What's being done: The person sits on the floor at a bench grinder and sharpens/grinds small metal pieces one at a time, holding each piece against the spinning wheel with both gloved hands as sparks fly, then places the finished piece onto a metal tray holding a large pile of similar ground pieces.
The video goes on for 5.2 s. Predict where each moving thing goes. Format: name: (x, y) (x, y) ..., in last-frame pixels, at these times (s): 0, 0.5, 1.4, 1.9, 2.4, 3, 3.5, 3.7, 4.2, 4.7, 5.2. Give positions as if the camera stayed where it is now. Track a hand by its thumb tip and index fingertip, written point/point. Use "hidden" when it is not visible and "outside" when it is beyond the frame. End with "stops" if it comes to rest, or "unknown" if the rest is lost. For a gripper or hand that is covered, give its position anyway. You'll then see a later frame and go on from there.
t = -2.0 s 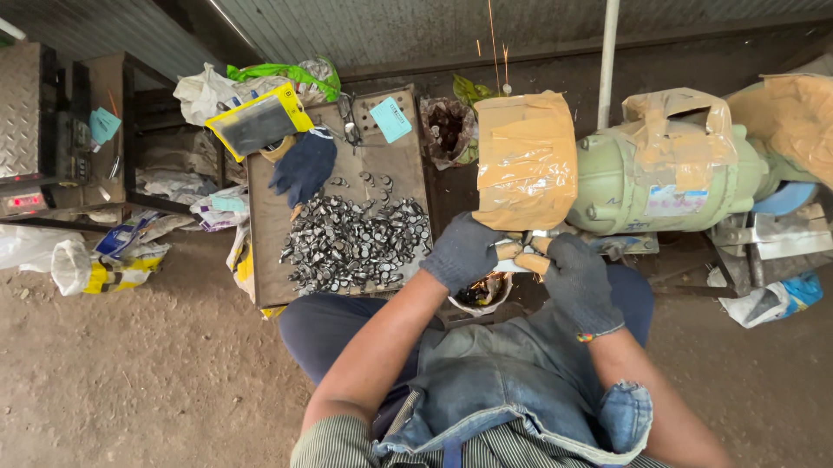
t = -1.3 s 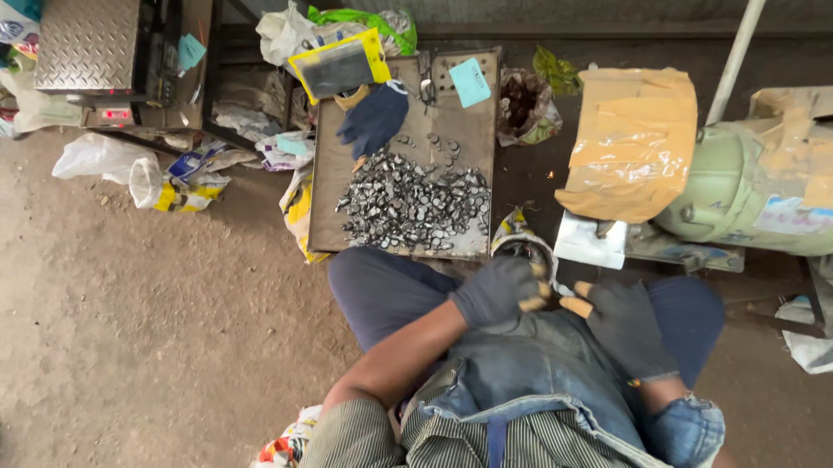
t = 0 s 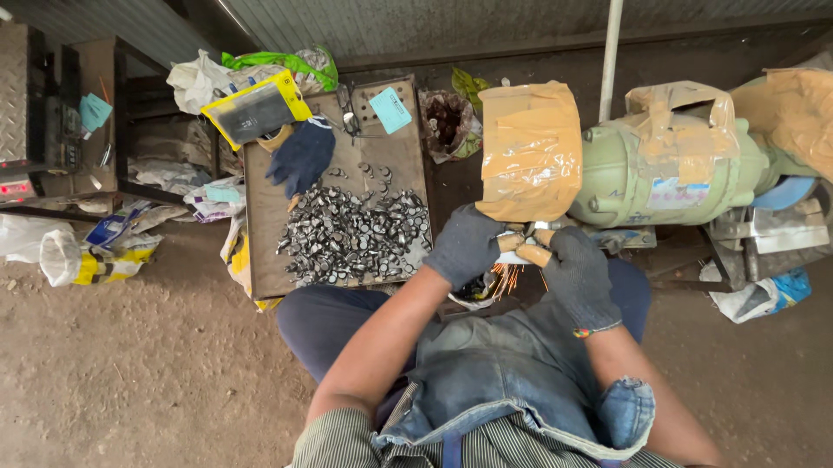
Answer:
small metal piece: (528, 234) (515, 250) hidden hidden hidden hidden hidden hidden hidden hidden hidden
small metal piece: hidden hidden (496, 282) (526, 236) hidden hidden hidden hidden hidden hidden hidden
small metal piece: hidden hidden hidden hidden hidden hidden (508, 260) (527, 233) (522, 238) hidden hidden
left hand: (518, 241)/(511, 225) (504, 265)/(514, 251) (500, 294)/(494, 250) (512, 244)/(513, 228) (506, 279)/(512, 261) (409, 271)/(414, 261) (510, 271)/(502, 237) (513, 242)/(505, 226) (509, 245)/(506, 238) (412, 278)/(406, 265) (493, 308)/(510, 289)
right hand: (524, 253)/(539, 239) (521, 270)/(532, 250) (508, 309)/(508, 280) (523, 256)/(534, 237) (521, 282)/(537, 263) (504, 311)/(513, 295) (521, 285)/(531, 259) (525, 254)/(540, 239) (521, 250)/(529, 229) (516, 309)/(522, 295) (514, 287)/(507, 278)

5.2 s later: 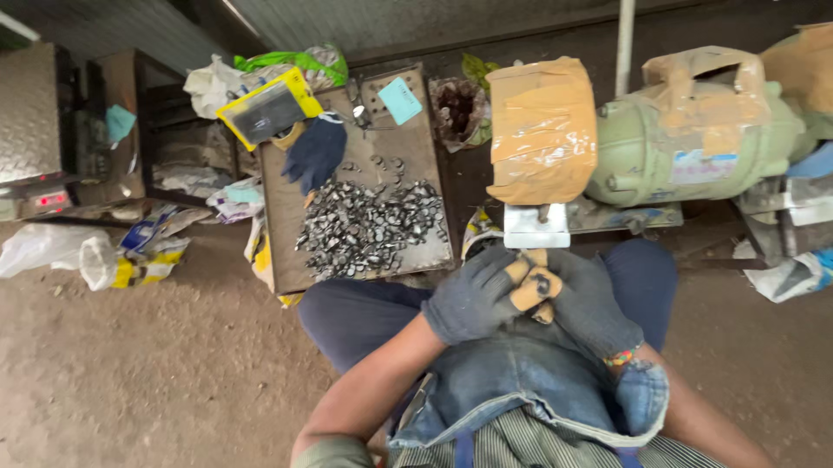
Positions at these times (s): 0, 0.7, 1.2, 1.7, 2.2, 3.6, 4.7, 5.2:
small metal piece: (541, 283) (543, 222) (544, 227) hidden hidden hidden hidden hidden
left hand: (510, 295)/(526, 274) (531, 232)/(528, 217) (523, 238)/(523, 225) (521, 267)/(526, 251) (448, 246)/(457, 220) (527, 235)/(526, 223) (535, 262)/(549, 234) (511, 250)/(503, 229)
right hand: (531, 273)/(523, 264) (538, 243)/(548, 223) (540, 245)/(544, 222) (539, 268)/(550, 248) (532, 296)/(541, 278) (539, 240)/(549, 220) (528, 238)/(530, 224) (555, 260)/(557, 246)

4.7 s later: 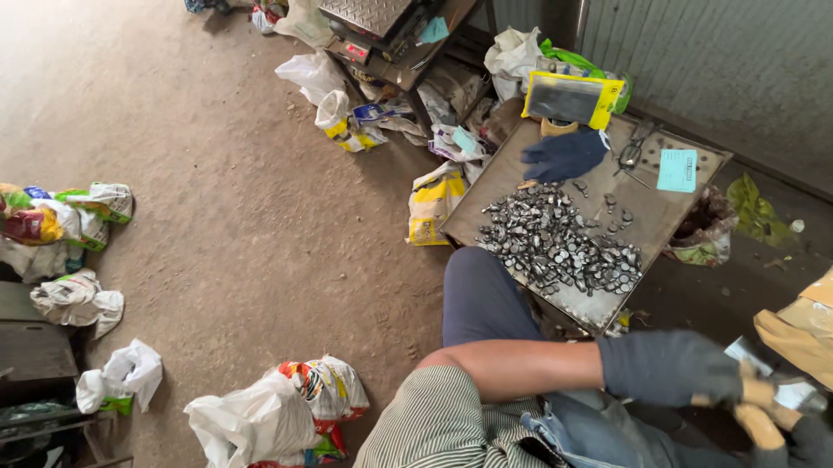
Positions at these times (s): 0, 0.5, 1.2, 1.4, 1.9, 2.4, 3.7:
left hand: (715, 413)/(760, 405) (706, 382)/(715, 359) (735, 386)/(739, 375) (728, 383)/(723, 370) (614, 360)/(629, 350) (592, 292)/(608, 282) (724, 379)/(731, 364)
right hand: (723, 387)/(733, 378) (751, 432)/(762, 422) (736, 403)/(764, 394) (737, 398)/(763, 392) (661, 429)/(680, 426) (671, 425)/(689, 422) (738, 400)/(762, 394)

